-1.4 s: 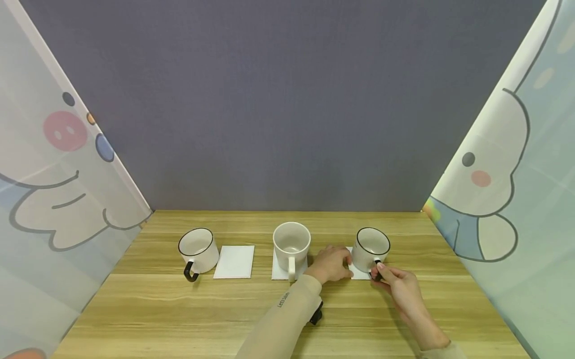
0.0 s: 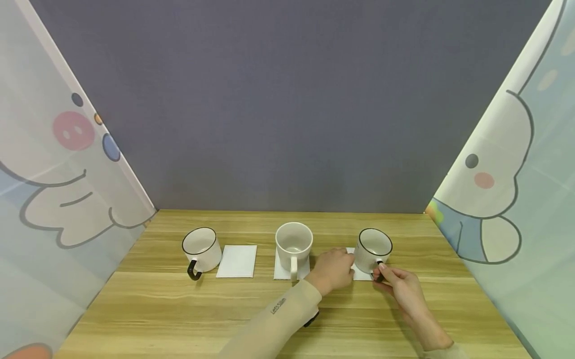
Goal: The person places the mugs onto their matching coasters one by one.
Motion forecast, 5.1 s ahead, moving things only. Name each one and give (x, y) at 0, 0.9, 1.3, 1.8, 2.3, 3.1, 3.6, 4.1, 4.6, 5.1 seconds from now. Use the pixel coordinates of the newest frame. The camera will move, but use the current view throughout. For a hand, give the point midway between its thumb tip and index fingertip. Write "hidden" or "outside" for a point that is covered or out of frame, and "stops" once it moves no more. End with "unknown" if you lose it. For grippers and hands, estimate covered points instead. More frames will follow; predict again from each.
left hand: (351, 276) (356, 270) (349, 262) (332, 258) (317, 250) (289, 246) (272, 248) (257, 251) (239, 251) (215, 251)

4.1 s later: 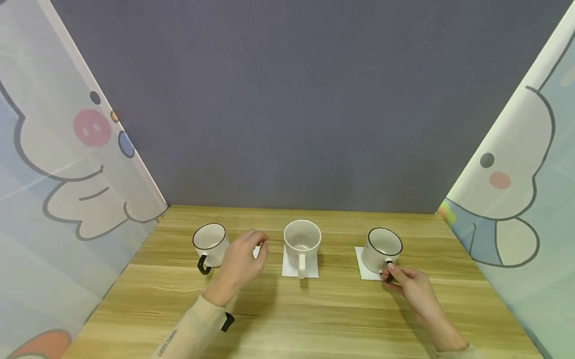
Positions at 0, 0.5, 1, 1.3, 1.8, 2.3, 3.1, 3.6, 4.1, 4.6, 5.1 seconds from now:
left hand: (265, 248) (247, 247) (224, 247) (209, 243) (195, 250) (193, 257) (197, 266) stops

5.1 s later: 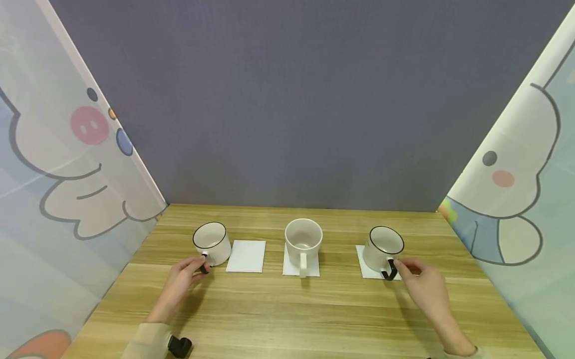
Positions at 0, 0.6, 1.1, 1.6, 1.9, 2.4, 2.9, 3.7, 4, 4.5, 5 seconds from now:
right hand: (402, 268) (392, 262) (380, 255) (365, 244) (355, 238) (340, 230) (321, 226) (290, 220) (281, 221) (267, 220) (254, 226)

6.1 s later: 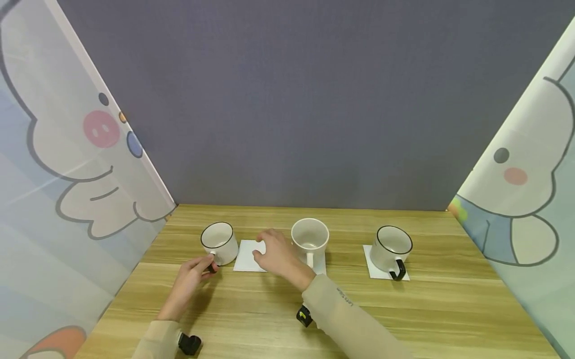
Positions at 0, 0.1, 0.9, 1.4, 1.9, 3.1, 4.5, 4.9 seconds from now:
right hand: (252, 250) (253, 252) (260, 263) stops

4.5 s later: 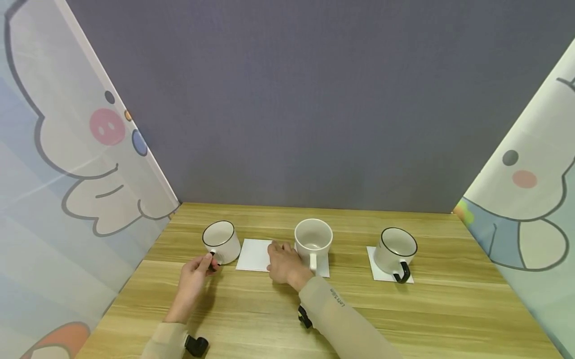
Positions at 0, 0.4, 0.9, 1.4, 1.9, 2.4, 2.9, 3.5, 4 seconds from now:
white mug with black rim and handle: (221, 242) (220, 239) (225, 237) (231, 237) (237, 239) (244, 239) (249, 240) stops
left hand: (208, 263) (208, 261) (213, 259) (219, 260) (225, 261) (232, 262) (237, 263) (240, 264) (244, 263)

